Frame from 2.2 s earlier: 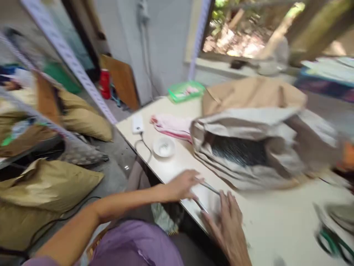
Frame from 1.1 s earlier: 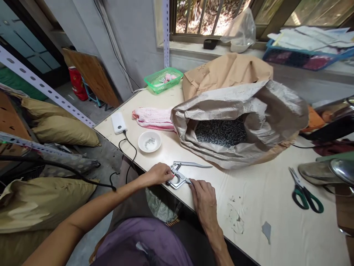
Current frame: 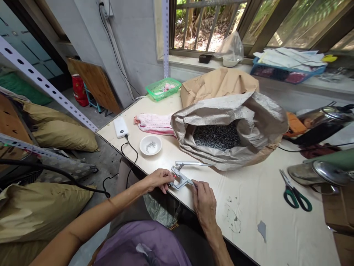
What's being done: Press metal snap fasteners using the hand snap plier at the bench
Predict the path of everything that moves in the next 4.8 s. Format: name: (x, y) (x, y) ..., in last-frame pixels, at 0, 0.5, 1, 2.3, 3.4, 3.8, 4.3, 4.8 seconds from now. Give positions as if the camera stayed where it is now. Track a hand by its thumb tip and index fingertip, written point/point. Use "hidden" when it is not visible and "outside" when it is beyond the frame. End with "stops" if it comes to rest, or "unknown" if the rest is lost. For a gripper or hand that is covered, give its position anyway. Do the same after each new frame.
silver hand snap plier: (184, 177) (184, 176) (186, 176) (184, 176) (181, 179) (181, 180) (181, 181) (189, 182)
left hand: (178, 177)/(172, 181) (166, 181)/(169, 182) unknown
right hand: (193, 186)/(191, 180) (191, 186)/(190, 183) (191, 186)/(192, 181) (190, 185)/(189, 182) (187, 186)/(187, 183) (188, 189)/(194, 166) (190, 188)/(193, 172) (195, 189)/(195, 183)

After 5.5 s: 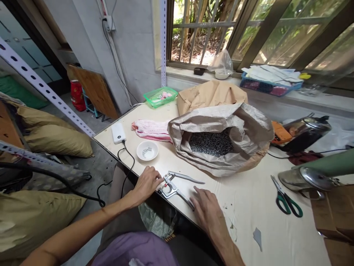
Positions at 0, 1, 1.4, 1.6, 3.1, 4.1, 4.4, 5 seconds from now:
left hand: (163, 179)/(161, 181) (153, 188)/(153, 193) (149, 149)/(151, 150) (149, 149)/(150, 151) (164, 187)/(163, 189) (164, 189)/(161, 189) (163, 189)/(160, 189) (166, 190)/(160, 188)
right hand: (194, 198)/(193, 186) (188, 193)/(187, 192) (188, 194)/(187, 190) (188, 193)/(187, 189) (189, 196)/(185, 191) (188, 193)/(185, 194) (185, 194)/(185, 190) (186, 198)/(189, 174)

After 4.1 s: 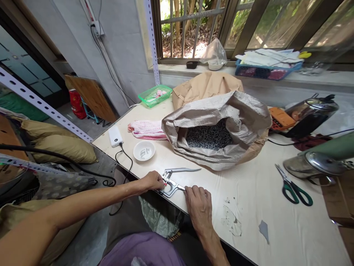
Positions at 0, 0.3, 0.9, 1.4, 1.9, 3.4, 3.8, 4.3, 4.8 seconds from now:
silver hand snap plier: (176, 183) (176, 183) (177, 183) (177, 184) (185, 186) (175, 183) (174, 182) (177, 182) (177, 180)
left hand: (164, 187)/(160, 188) (163, 188)/(160, 188) (166, 188)/(160, 187) (164, 188)/(159, 189) (182, 193)/(186, 180) (169, 199)/(173, 197) (161, 185)/(159, 186) (155, 192)/(155, 194) (149, 155)/(150, 157)
right hand: (188, 190)/(186, 191) (185, 191)/(185, 186) (187, 195)/(189, 170) (189, 191)/(190, 175) (190, 196)/(190, 179) (195, 171)/(191, 171) (184, 195)/(181, 191) (188, 193)/(186, 191) (189, 194)/(187, 187)

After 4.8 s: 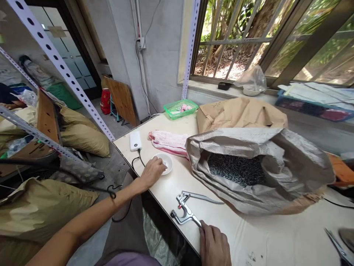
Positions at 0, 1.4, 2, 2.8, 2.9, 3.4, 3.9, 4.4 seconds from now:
left hand: (163, 170)/(164, 173) (159, 161)/(163, 163) (177, 207)/(176, 206) unknown

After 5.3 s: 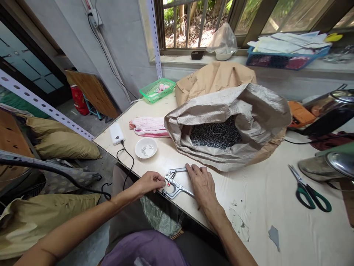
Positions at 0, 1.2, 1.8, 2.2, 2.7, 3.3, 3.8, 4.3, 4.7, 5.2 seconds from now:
silver hand snap plier: (179, 183) (180, 186) (181, 186) (180, 186) (182, 188) (184, 190) (189, 187) (188, 185) (179, 180) (179, 178)
left hand: (167, 184)/(164, 184) (164, 187)/(165, 191) (166, 189)/(166, 191) (166, 189)/(166, 191) (167, 189)/(167, 190) (179, 208)/(186, 180) (187, 197)/(192, 182) (188, 189)/(188, 182) (167, 173)/(163, 176) (162, 178)/(162, 181)
right hand: (195, 174)/(186, 165) (195, 173)/(190, 172) (195, 176)/(190, 173) (184, 189)/(192, 169) (190, 199)/(199, 178) (191, 197)/(197, 182) (195, 195)/(197, 180) (195, 187)/(196, 185) (198, 198)/(201, 181) (193, 191)/(190, 188)

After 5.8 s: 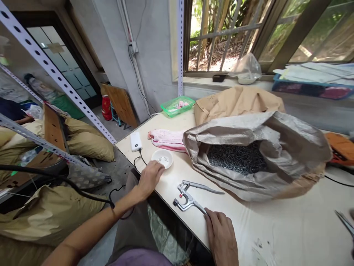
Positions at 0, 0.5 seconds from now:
left hand: (162, 172)/(163, 173) (164, 160)/(165, 163)

